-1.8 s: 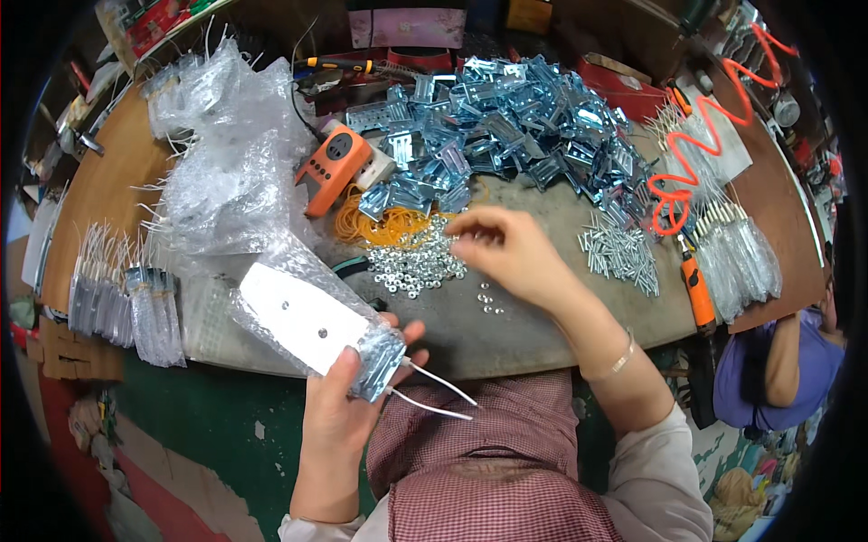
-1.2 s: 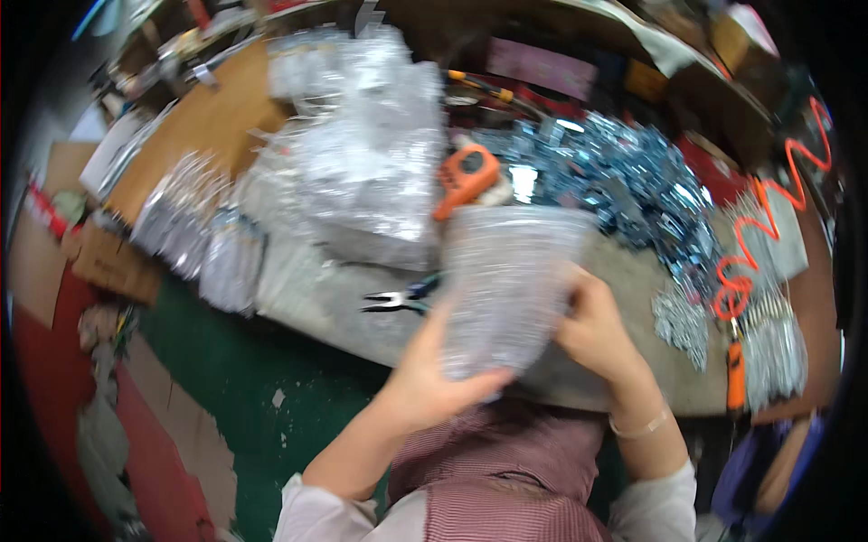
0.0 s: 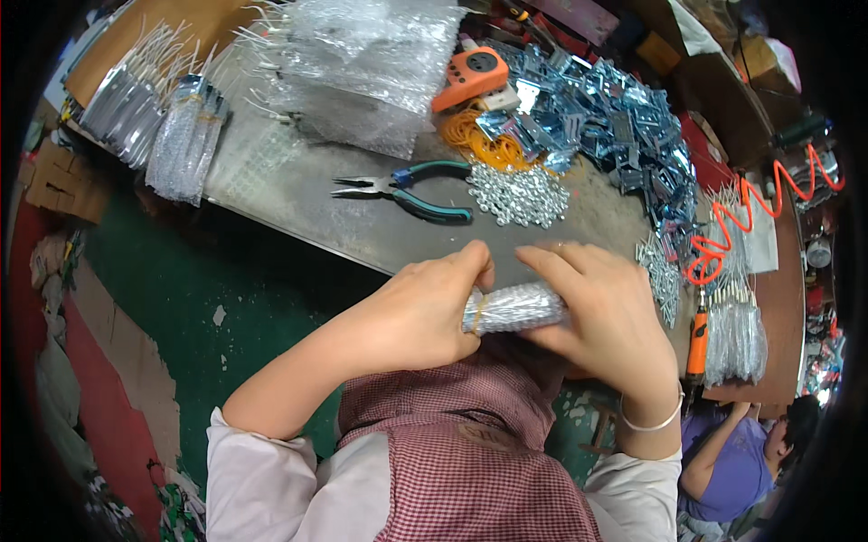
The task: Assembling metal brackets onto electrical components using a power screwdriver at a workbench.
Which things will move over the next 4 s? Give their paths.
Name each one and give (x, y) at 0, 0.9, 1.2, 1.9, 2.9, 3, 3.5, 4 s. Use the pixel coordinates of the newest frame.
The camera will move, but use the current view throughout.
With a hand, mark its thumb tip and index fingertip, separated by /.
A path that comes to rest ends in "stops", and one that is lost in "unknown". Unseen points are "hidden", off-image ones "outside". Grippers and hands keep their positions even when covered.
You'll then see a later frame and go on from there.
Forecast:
bubble-wrapped heating element with white leads: (513, 309) (171, 109) (173, 123) hidden hidden hidden hidden hidden
bubble-wrapped heating element with white leads: hidden hidden hidden hidden (522, 207) (546, 265) (540, 296) (575, 360)
left hand: (469, 327)/(477, 279) (192, 104)/(161, 64) (190, 126)/(165, 81) (267, 23)/(242, 11) (558, 195)/(541, 134) (570, 263)/(567, 214) (567, 293)/(552, 247) (596, 337)/(595, 333)
right hand: (534, 323)/(533, 260) (567, 429)/(547, 448) outside outside/(671, 535) (634, 337)/(632, 326) (644, 320)/(642, 311) (677, 258)/(679, 252) (620, 324)/(632, 299)

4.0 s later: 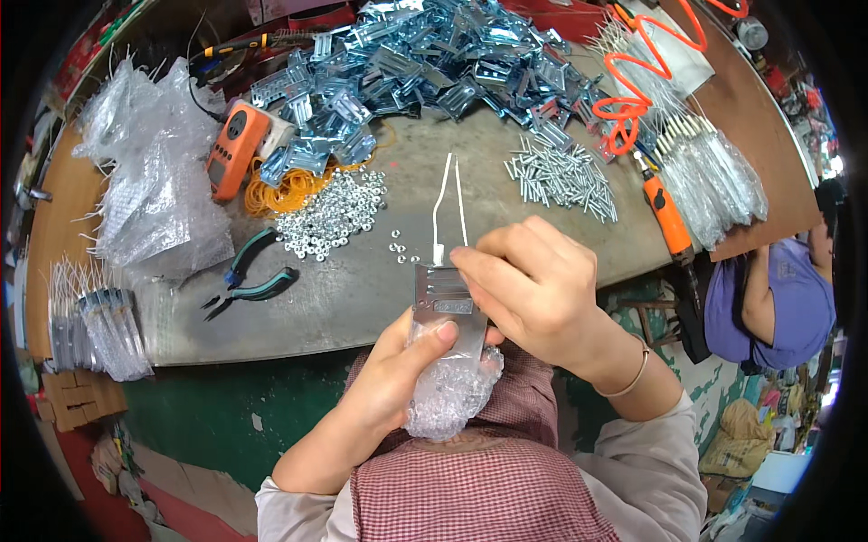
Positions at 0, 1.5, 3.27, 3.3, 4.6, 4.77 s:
bubble-wrapped heating element with white leads: (450, 355) (437, 367) (445, 400) (450, 400) (480, 313) (477, 315)
blue metal bracket: (445, 291) (429, 306) hidden hidden (493, 242) (482, 243)
left hand: (455, 322)/(475, 306) (391, 299)/(443, 317) (421, 325)/(449, 309) (425, 327)/(451, 310) (423, 209)/(411, 199) (360, 137)/(352, 130)
right hand: (483, 290)/(470, 258) (543, 228)/(540, 216) (456, 342)/(466, 332) (458, 343)/(466, 334) (477, 318)/(498, 236) (472, 327)/(492, 240)

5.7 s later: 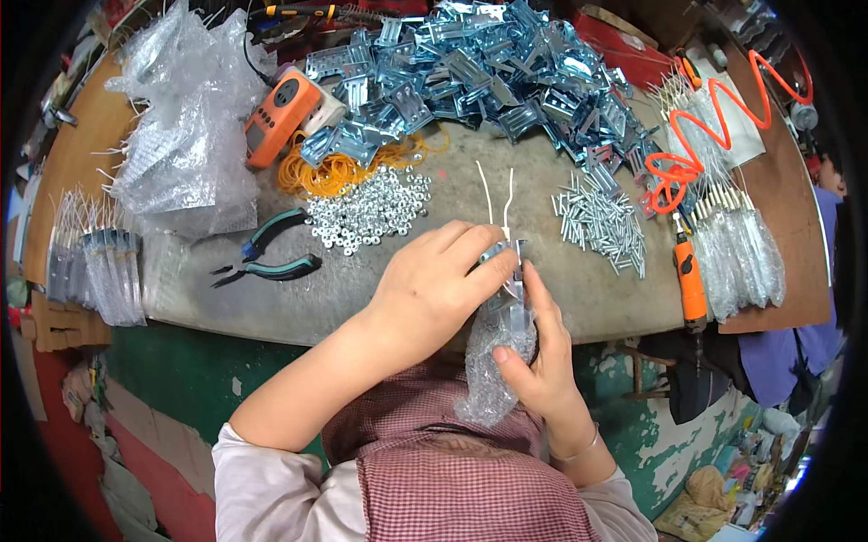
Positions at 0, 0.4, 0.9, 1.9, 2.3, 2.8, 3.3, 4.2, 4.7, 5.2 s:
bubble-wrapped heating element with white leads: (499, 346) (502, 341) (501, 339) (463, 362) (446, 363) (479, 348) (481, 347) (481, 340) stops
orange power screwdriver: (690, 282) (690, 282) (690, 282) (686, 285) (693, 273) (613, 290) (612, 288) (613, 289) (611, 295) (609, 300)
blue metal bracket: (521, 264) (526, 261) (528, 261) (471, 279) (458, 280) (484, 273) (492, 275) (496, 274) stops
blue metal bracket: (494, 255) (491, 264) (499, 260) hidden hidden (460, 266) (465, 270) (469, 276) (465, 278) (472, 280)
left hand: (484, 275)/(506, 256) (463, 255)/(460, 247) (481, 248)/(475, 237) (437, 337)/(437, 289) (424, 328)/(424, 286) (469, 343)/(460, 291) (478, 352)/(469, 294) (458, 300)/(455, 293) (465, 308)/(464, 298) (469, 312)/(468, 302)
right hand: (497, 353)/(528, 270) (500, 347)/(533, 267) (498, 351)/(533, 268) (680, 302)/(703, 279) (684, 297)/(674, 268) (641, 274)/(627, 254) (637, 275)/(621, 253) (638, 276)/(623, 251) (639, 279)/(625, 258) (641, 282)/(628, 257)

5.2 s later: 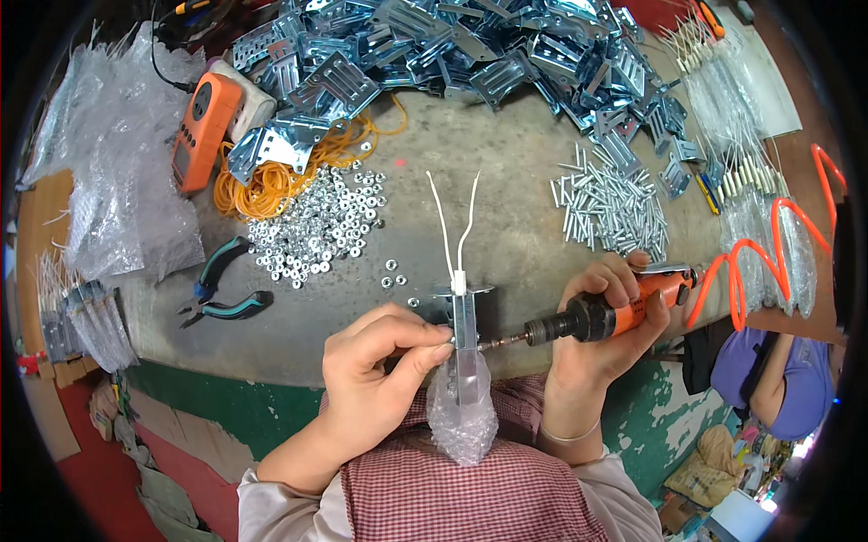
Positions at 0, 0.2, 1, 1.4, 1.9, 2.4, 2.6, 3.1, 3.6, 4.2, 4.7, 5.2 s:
bubble-wrapped heating element with white leads: (464, 379) (464, 379) (468, 381) (470, 382) (465, 384) (463, 384) (470, 405) (497, 391) (497, 388) (480, 394) (464, 399) (457, 406)
orange power screwdriver: (621, 308) (622, 306) (625, 308) (626, 304) (642, 306) (625, 300) (628, 316) (636, 312) (641, 304) (634, 309) (624, 306) (625, 305)
blue metal bracket: (480, 304) (476, 303) (476, 303) (473, 303) (462, 304) (459, 310) (478, 330) (519, 315) (520, 308) (499, 321) (464, 321) (456, 325)
blue metal bracket: (445, 306) (439, 308) (438, 311) (435, 312) (427, 312) (422, 313) (438, 350) (479, 324) (485, 319) (460, 325) (423, 329) (415, 334)
small silver nut: (452, 341) (448, 341) (449, 343) (447, 344) (435, 342) (428, 343) hidden hidden hidden hidden hidden hidden
left hand: (443, 346)/(440, 335) (442, 347)/(437, 339) (441, 346)/(440, 341) (442, 355)/(436, 342) (462, 389)/(422, 322) (456, 387)/(430, 321) (464, 417)/(446, 347) (412, 338)/(411, 326) (442, 355)/(444, 341) (441, 354)/(434, 350) (416, 362)/(423, 355) (412, 374)/(418, 358)
right hand: (662, 295)/(647, 261) (667, 295)/(650, 258) (664, 294)/(650, 268) (667, 292)/(650, 259) (669, 284)/(651, 261) (650, 275)/(630, 255) (653, 292)/(631, 269) (660, 284)/(637, 266) (665, 278)/(642, 257) (659, 281)/(634, 264) (653, 276)/(625, 270) (653, 276)/(621, 260)

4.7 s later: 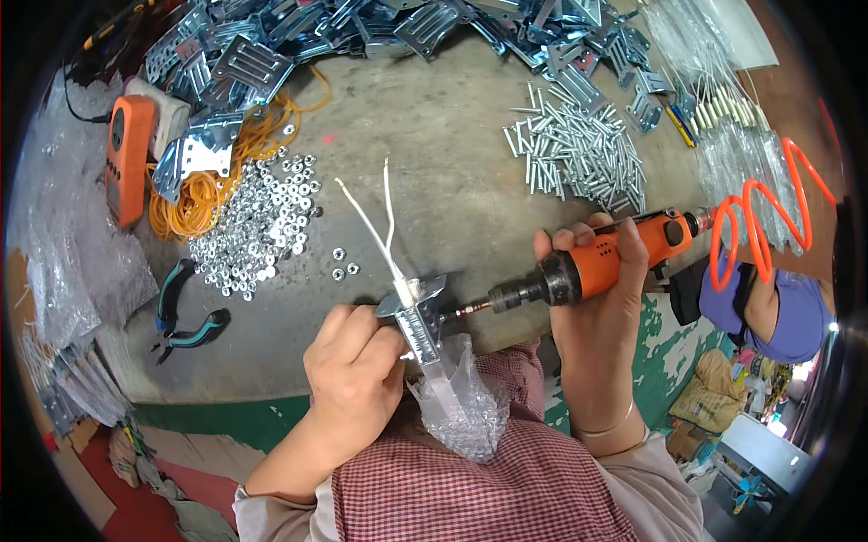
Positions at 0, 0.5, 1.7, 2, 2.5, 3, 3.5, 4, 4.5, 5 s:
bubble-wrapped heating element with white leads: (448, 382) (442, 390) (418, 358) (407, 356) (452, 418) (358, 288) (193, 388) (178, 364) (226, 264) (44, 243)
orange power screwdriver: (608, 260) (608, 259) (665, 245) (684, 175) (699, 201) stops
blue metal bracket: (433, 298) (425, 304) (435, 299) (385, 293) (417, 339) (458, 395) (289, 441) hidden hidden hidden
left hand: (390, 350)/(395, 344) (389, 363)/(390, 348) (424, 394)/(376, 290) (384, 381)/(350, 298) (390, 453)/(454, 429) (192, 399)/(166, 336) (253, 443)/(255, 357) (244, 413)/(221, 385) (283, 410)/(232, 269) (126, 348)/(87, 248)
right hand: (637, 226)/(603, 220) (636, 224)/(598, 209) (655, 233)/(630, 202) (664, 192)/(695, 162) (474, 419)/(467, 346) (436, 425)/(411, 334) (286, 465)/(251, 412) (231, 199)/(229, 188) (266, 292)/(225, 238) (369, 390)/(325, 372)

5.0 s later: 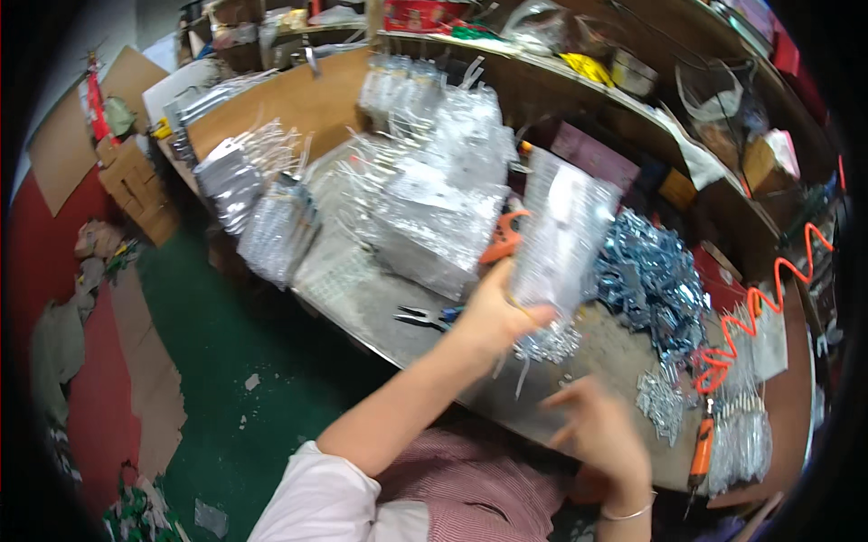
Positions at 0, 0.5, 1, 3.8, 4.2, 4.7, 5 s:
bubble-wrapped heating element with white leads: (559, 244) (555, 426) (570, 346) hidden hidden hidden hidden
bubble-wrapped heating element with white leads: hidden hidden hidden (544, 436) (621, 410) (537, 481) (527, 486)
yellow rubber band: hidden (582, 451) (565, 334) hidden hidden hidden hidden
left hand: (555, 312)/(546, 266) (501, 437)/(512, 405) (465, 328)/(468, 293) (501, 438)/(525, 391) (620, 407)/(618, 310) (565, 456)/(564, 453) (550, 476)/(556, 466)
right hand: (567, 420)/(557, 401) (593, 487)/(562, 379) (568, 382)/(576, 363) (614, 472)/(643, 464) (629, 426)/(593, 429) (677, 389)/(681, 381) (681, 377)/(684, 369)

